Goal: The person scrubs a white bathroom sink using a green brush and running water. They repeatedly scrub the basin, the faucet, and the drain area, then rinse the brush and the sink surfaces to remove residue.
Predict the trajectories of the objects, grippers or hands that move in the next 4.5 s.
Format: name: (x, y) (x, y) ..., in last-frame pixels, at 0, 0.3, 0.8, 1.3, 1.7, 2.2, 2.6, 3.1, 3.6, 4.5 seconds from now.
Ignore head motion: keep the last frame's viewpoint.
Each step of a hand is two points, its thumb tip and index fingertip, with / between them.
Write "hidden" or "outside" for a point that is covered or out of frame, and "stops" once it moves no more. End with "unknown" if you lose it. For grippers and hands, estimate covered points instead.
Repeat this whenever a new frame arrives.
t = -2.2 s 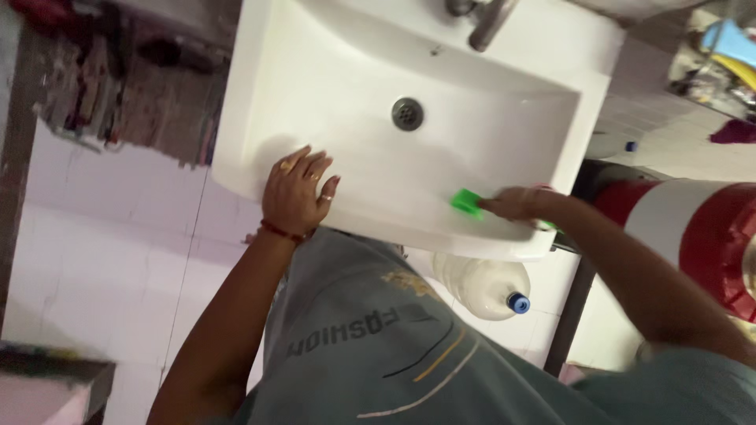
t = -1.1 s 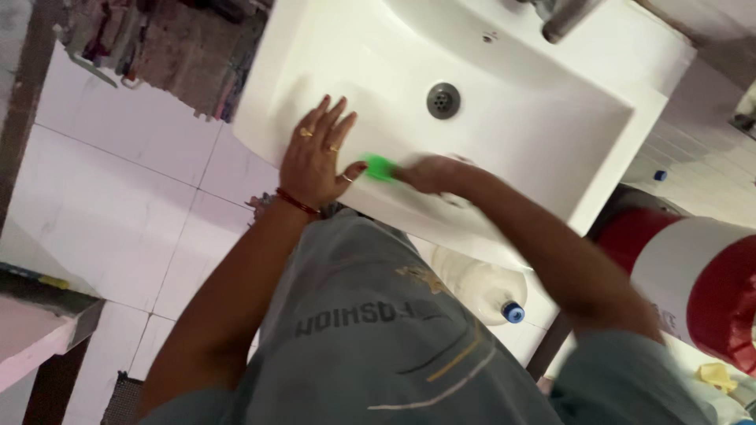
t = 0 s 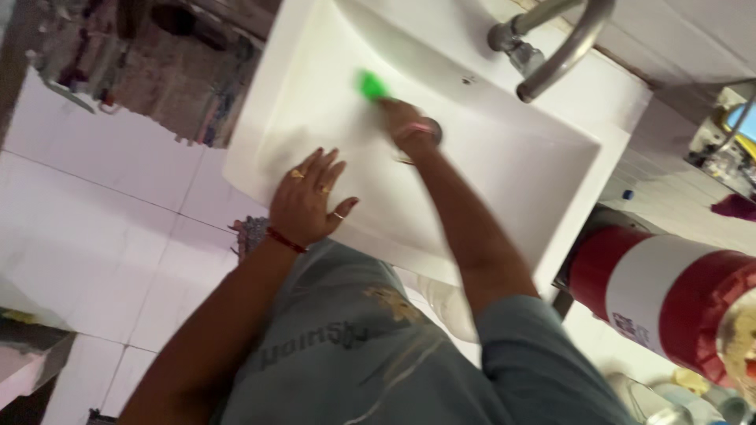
green scrub brush: (392, 109) (479, 119) (516, 95) (398, 178) outside stops
metal faucet handle: (527, 58) (527, 58) (527, 58) (527, 58) (522, 57) (495, 40) stops
left hand: (355, 198)/(339, 162) (356, 198)/(339, 165) (358, 199)/(341, 171) (358, 197)/(345, 173) (365, 188)/(350, 167) (362, 188)/(349, 174) (365, 192)/(359, 183) (452, 66)/(469, 58) (480, 85)/(488, 90) (468, 60)/(487, 80)
right hand: (389, 112)/(380, 98) (478, 134)/(470, 123) (486, 103)/(500, 101) (414, 160)/(413, 155) (524, 53)/(527, 56) (459, 109)/(451, 111) (574, 40)/(565, 19) (510, 63)/(486, 51) outside (600, 18)/outside

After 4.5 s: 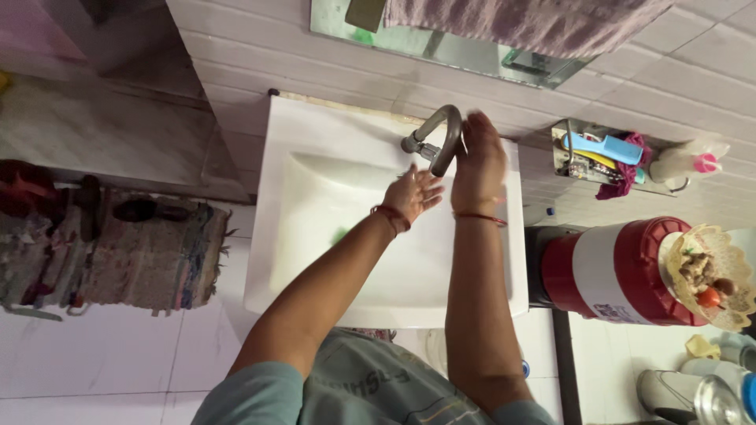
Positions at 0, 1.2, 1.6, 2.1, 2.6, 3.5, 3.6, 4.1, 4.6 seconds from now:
left hand: (414, 166)/(430, 173) (417, 168)/(419, 184) (357, 238)/(358, 263) (357, 273)/(353, 271) (377, 241)/(383, 249) (345, 214)/(357, 218) (357, 212)/(368, 214) (391, 197)/(397, 200) (363, 209)/(373, 220)
right hand: (490, 137)/(473, 129) (480, 150)/(466, 140) (444, 170)/(441, 164) (402, 200)/(395, 198) (448, 124)/(439, 118) (386, 203)/(375, 206) (385, 186)/(380, 197) (455, 173)/(449, 168) (394, 175)/(399, 145)

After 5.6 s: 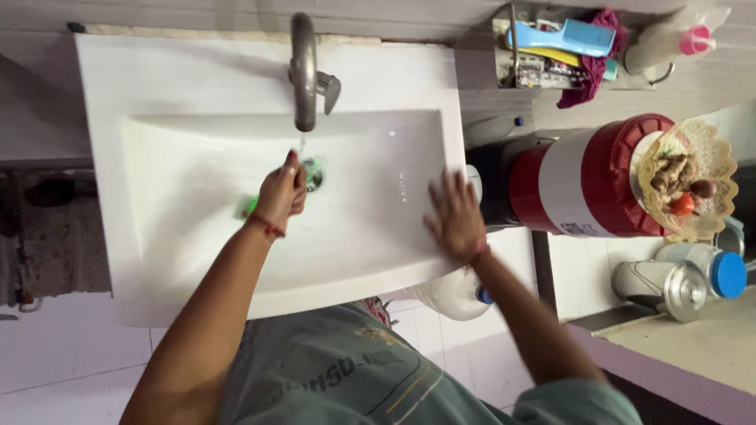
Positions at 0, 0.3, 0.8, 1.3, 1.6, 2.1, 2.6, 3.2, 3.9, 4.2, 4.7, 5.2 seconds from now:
left hand: (291, 154)/(298, 184) (272, 194)/(286, 205) (324, 238)/(320, 230) (288, 272)/(269, 241) (326, 295)/(306, 262) (307, 294)/(285, 257) (237, 284)/(220, 261) (209, 109)/(175, 76) (277, 112)/(263, 82) (223, 83)/(177, 46) (332, 130)/(338, 106) (282, 103)/(262, 65)
right hand: (425, 216)/(432, 182) (351, 198)/(340, 194) (400, 199)/(399, 206) (317, 180)/(310, 183) (312, 175)/(313, 190) (340, 249)/(335, 245) (267, 193)/(268, 195) (354, 123)/(346, 127) (364, 131)/(360, 134) (332, 81)/(316, 71) (355, 100)/(337, 96) (343, 115)/(344, 122)

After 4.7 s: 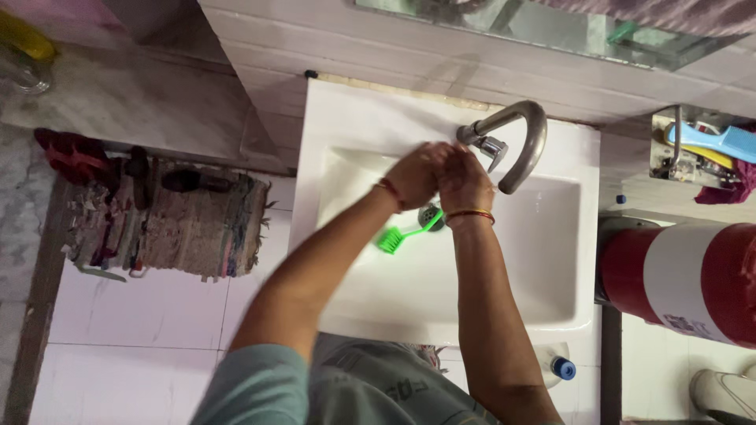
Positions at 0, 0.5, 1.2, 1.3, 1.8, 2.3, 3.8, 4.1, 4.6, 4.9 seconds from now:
left hand: (439, 182)/(451, 161) (408, 151)/(397, 114) (423, 153)/(424, 120) (425, 158)/(429, 126) (473, 163)/(474, 182) (437, 188)/(445, 186) (373, 168)/(377, 136) (342, 163)/(339, 127) (314, 301)/(308, 281) (402, 331)/(394, 299)
right hand: (471, 160)/(456, 154) (458, 172)/(459, 180) (496, 172)/(486, 161) (462, 177)/(460, 178) (585, 112)/(575, 98) (463, 167)/(462, 176) (478, 160)/(473, 165) (407, 120)/(400, 110) (328, 313)/(327, 284) (430, 294)/(422, 285)

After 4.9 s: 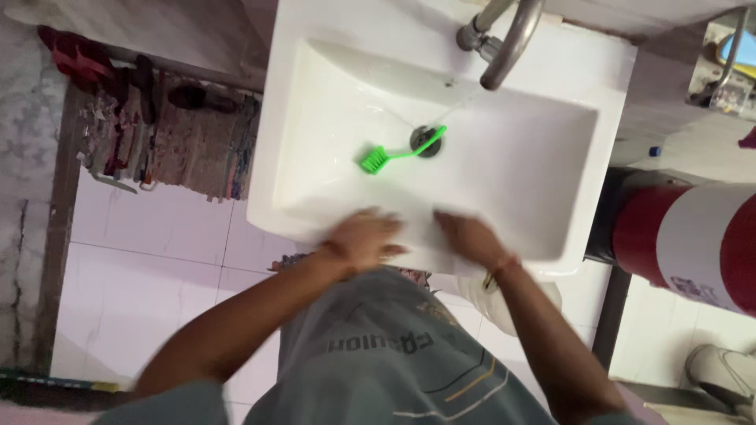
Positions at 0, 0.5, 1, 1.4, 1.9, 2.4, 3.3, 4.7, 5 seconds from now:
left hand: (405, 251)/(399, 223) (399, 256)/(371, 223) (483, 285)/(483, 245) (331, 229)/(317, 214) (340, 186)/(323, 149) (348, 133)/(341, 98) (469, 283)/(479, 247) (295, 237)/(284, 215) (278, 208)/(243, 178)
right hand: (436, 215)/(429, 208) (391, 211)/(384, 219) (507, 245)/(498, 243) (446, 118)/(432, 118) (469, 75)/(461, 73) (455, 83)/(451, 91) (457, 144)/(446, 143) (438, 117)/(423, 123) (428, 176)/(429, 171)

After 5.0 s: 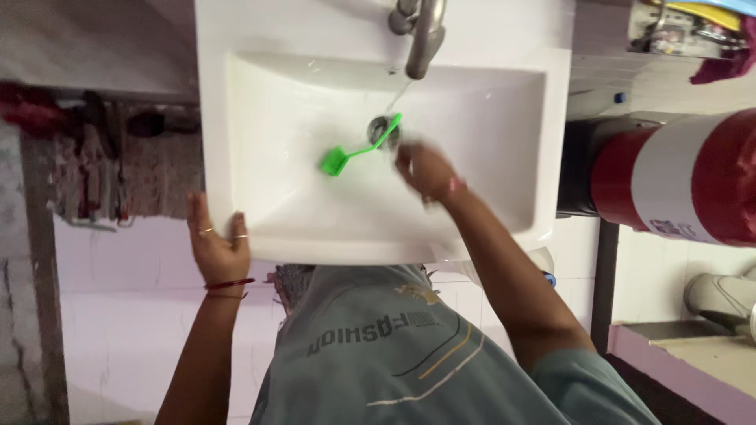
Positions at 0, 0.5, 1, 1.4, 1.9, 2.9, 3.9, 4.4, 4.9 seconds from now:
left hand: (244, 212)/(202, 188) (207, 87)/(152, 57) (188, 171)/(190, 166) (246, 231)/(294, 201) (231, 219)/(259, 208) (281, 219)/(277, 207) (262, 222)/(286, 205) (177, 249)/(198, 245) (351, 219)/(350, 211)
right hand: (395, 154)/(396, 149) (533, 72)/(557, 60) (538, 185)/(521, 175) (406, 208)/(384, 200) (404, 108)/(385, 116) (303, 254)/(305, 211) (443, 222)/(425, 200) (309, 200)/(299, 211) (335, 182)/(334, 176)

